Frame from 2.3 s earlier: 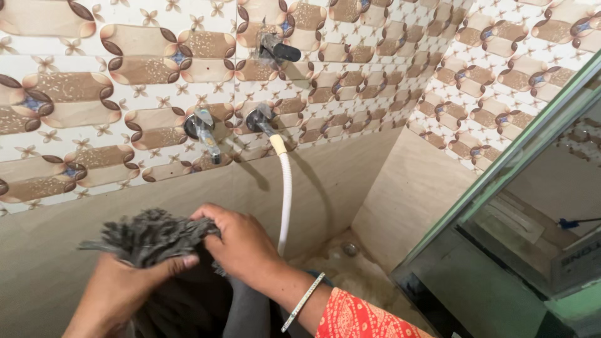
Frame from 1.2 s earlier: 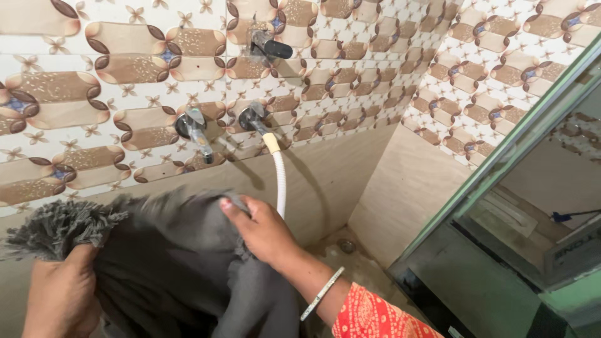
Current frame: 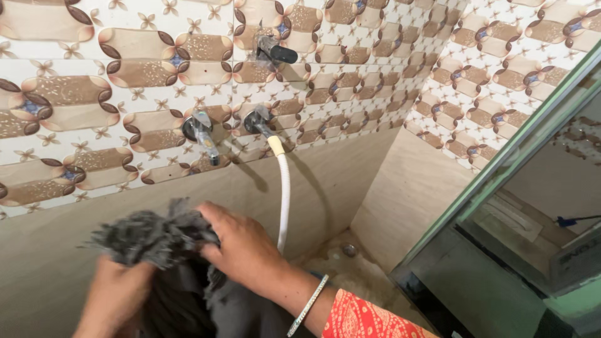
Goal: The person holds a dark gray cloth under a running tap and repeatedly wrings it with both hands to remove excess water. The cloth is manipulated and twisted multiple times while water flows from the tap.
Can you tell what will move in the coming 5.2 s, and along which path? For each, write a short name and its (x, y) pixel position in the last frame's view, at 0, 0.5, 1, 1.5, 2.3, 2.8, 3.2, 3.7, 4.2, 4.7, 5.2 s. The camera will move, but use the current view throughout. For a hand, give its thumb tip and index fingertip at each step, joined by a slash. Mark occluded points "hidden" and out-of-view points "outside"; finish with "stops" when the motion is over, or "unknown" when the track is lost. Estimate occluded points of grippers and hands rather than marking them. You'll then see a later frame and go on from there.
dark gray fringed cloth: (188, 282) (186, 271) (195, 281) (186, 281) (205, 286) (204, 289) (198, 288) (194, 280) (219, 280) (196, 283) (201, 285)
left hand: (152, 260)/(161, 233) (134, 240)/(135, 229) (180, 257)/(175, 232) (160, 245)/(163, 237) (166, 258)/(169, 239) (190, 263)/(184, 241) (180, 254)/(183, 244) (164, 239)/(159, 225) (189, 262)/(169, 271) (181, 243)/(178, 229) (186, 249)/(183, 231)
right hand: (205, 248)/(200, 215) (253, 231)/(242, 224) (205, 247)/(225, 224) (215, 252)/(203, 233) (239, 228)/(236, 227) (224, 243)/(208, 230) (210, 247)/(216, 232) (257, 253)/(252, 244) (238, 206)/(242, 202) (204, 229)/(206, 224) (201, 256)/(212, 241)

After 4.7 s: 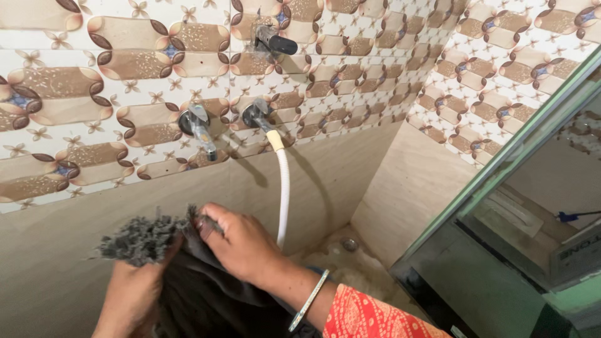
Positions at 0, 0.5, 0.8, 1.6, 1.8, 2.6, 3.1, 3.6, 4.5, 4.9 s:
dark gray fringed cloth: (193, 282) (197, 284) (206, 283) (208, 282) (204, 278) (203, 279) (212, 234) (274, 223) (324, 80) (321, 16)
left hand: (177, 240)/(174, 225) (183, 247)/(180, 228) (200, 260)/(183, 254) (196, 251)/(187, 227) (186, 244)/(179, 227) (211, 235)/(188, 208) (212, 189)/(209, 174) (270, 143)/(274, 146) (305, 172)/(290, 154) (248, 35)/(249, 15)
right hand: (201, 227)/(202, 222) (198, 255)/(209, 239) (230, 243)/(241, 210) (208, 239)/(205, 209) (210, 244)/(209, 228) (216, 213)/(207, 193) (204, 251)/(242, 177) (261, 194)/(278, 181) outside outside

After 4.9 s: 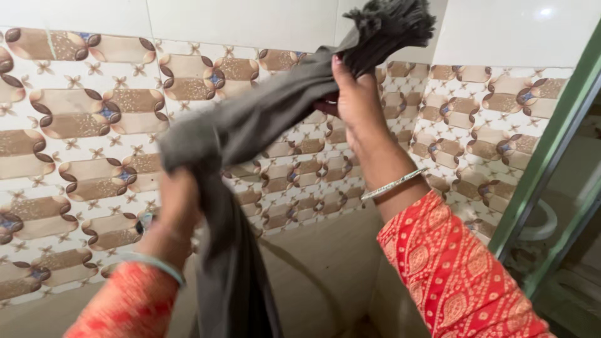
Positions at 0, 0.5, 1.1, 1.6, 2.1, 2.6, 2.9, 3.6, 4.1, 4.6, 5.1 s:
dark gray fringed cloth: (225, 150) (226, 193) (259, 226) (267, 244) (251, 240) (242, 289) (246, 287) (245, 313) (235, 304) (255, 231) (236, 288)
left hand: (183, 167)/(188, 152) (207, 185)/(197, 169) (272, 241)/(264, 212) (283, 264)/(279, 257) (267, 234)/(266, 237) (273, 270)/(273, 282) (256, 301)/(253, 295) (255, 278)/(260, 264) (260, 230)/(257, 224) (214, 240)/(230, 231) (257, 257)/(264, 263)
right hand: (336, 69)/(325, 73) (302, 167)/(306, 144) (251, 203)/(251, 178) (266, 202)/(266, 191) (279, 207)/(291, 185) (266, 264)/(249, 243) (284, 268)/(277, 253) (274, 289)/(283, 282) (247, 251)/(260, 271) (253, 203)/(250, 225) (256, 273)/(242, 253)

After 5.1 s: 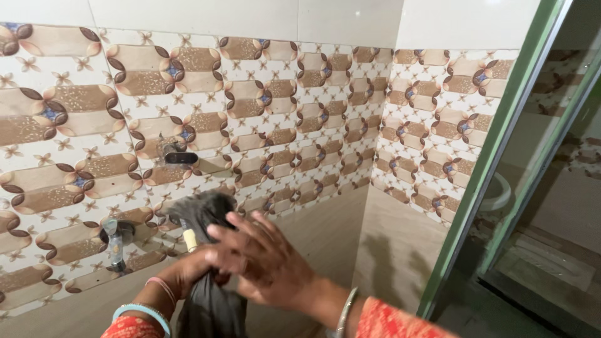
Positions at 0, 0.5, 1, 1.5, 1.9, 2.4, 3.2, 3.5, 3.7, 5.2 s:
dark gray fringed cloth: (211, 286) (232, 298) (224, 283) (239, 242) (244, 228) (219, 284) (242, 256) (254, 256) (263, 250) (261, 276)
left hand: (230, 252)/(239, 257) (261, 288)/(261, 285) (239, 224)/(237, 216) (243, 203)/(232, 194) (231, 217)/(234, 197) (248, 258)/(256, 265) (223, 241)/(229, 219) (227, 217)/(235, 207) (233, 223)/(243, 201) (239, 234)/(240, 206)
right hand: (227, 272)/(208, 254) (270, 233)/(273, 231) (260, 255)/(268, 256) (251, 250)/(257, 267) (284, 201)/(256, 227) (249, 248)/(218, 253) (259, 270)/(267, 271) (258, 271)/(270, 282) (267, 250)/(273, 271) (270, 255)/(273, 256)

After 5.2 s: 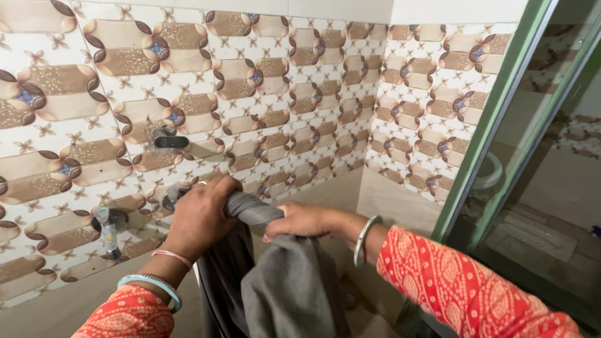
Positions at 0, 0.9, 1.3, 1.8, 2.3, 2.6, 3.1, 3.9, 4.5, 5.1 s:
dark gray fringed cloth: (258, 258) (243, 207) (229, 260) (178, 187) (202, 229) (213, 238) (105, 212) (182, 225) (183, 245) (186, 229)
left hand: (235, 217)/(235, 189) (242, 225)/(241, 215) (230, 208)/(238, 214) (208, 172)/(213, 176) (208, 174)/(227, 188) (214, 192)/(230, 207) (158, 169)/(175, 191) (194, 191)/(204, 202) (194, 223)/(218, 220) (146, 229)/(213, 222)
right hand: (267, 237)/(270, 238) (261, 121)/(262, 104) (215, 209)/(219, 168) (196, 266)/(237, 190) (196, 247)/(199, 242) (210, 266)/(195, 263) (167, 299)/(215, 229) (184, 285)/(189, 288) (177, 328)/(191, 333) (183, 195)/(180, 204)

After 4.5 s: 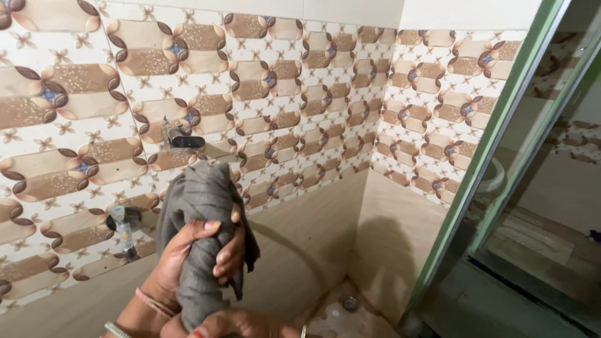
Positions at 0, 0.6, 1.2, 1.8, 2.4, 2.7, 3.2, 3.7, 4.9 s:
dark gray fringed cloth: (202, 244) (204, 228) (271, 204) (253, 223) (256, 211) (250, 232) (257, 253) (253, 228) (241, 242)
left hand: (213, 222)/(236, 219) (164, 228)/(229, 222) (240, 275)/(232, 264) (229, 252)/(227, 206) (247, 225)/(230, 254) (243, 259)/(242, 226) (237, 240)/(243, 223) (239, 238)/(233, 214) (226, 205)/(235, 226)
right hand: (196, 327)/(209, 332) (203, 194)/(200, 204) (223, 204)/(228, 210) (251, 195)/(242, 211) (284, 202)/(271, 190) (267, 237)/(265, 205) (269, 271)/(281, 263) (256, 250)/(256, 221) (228, 269)/(222, 275)

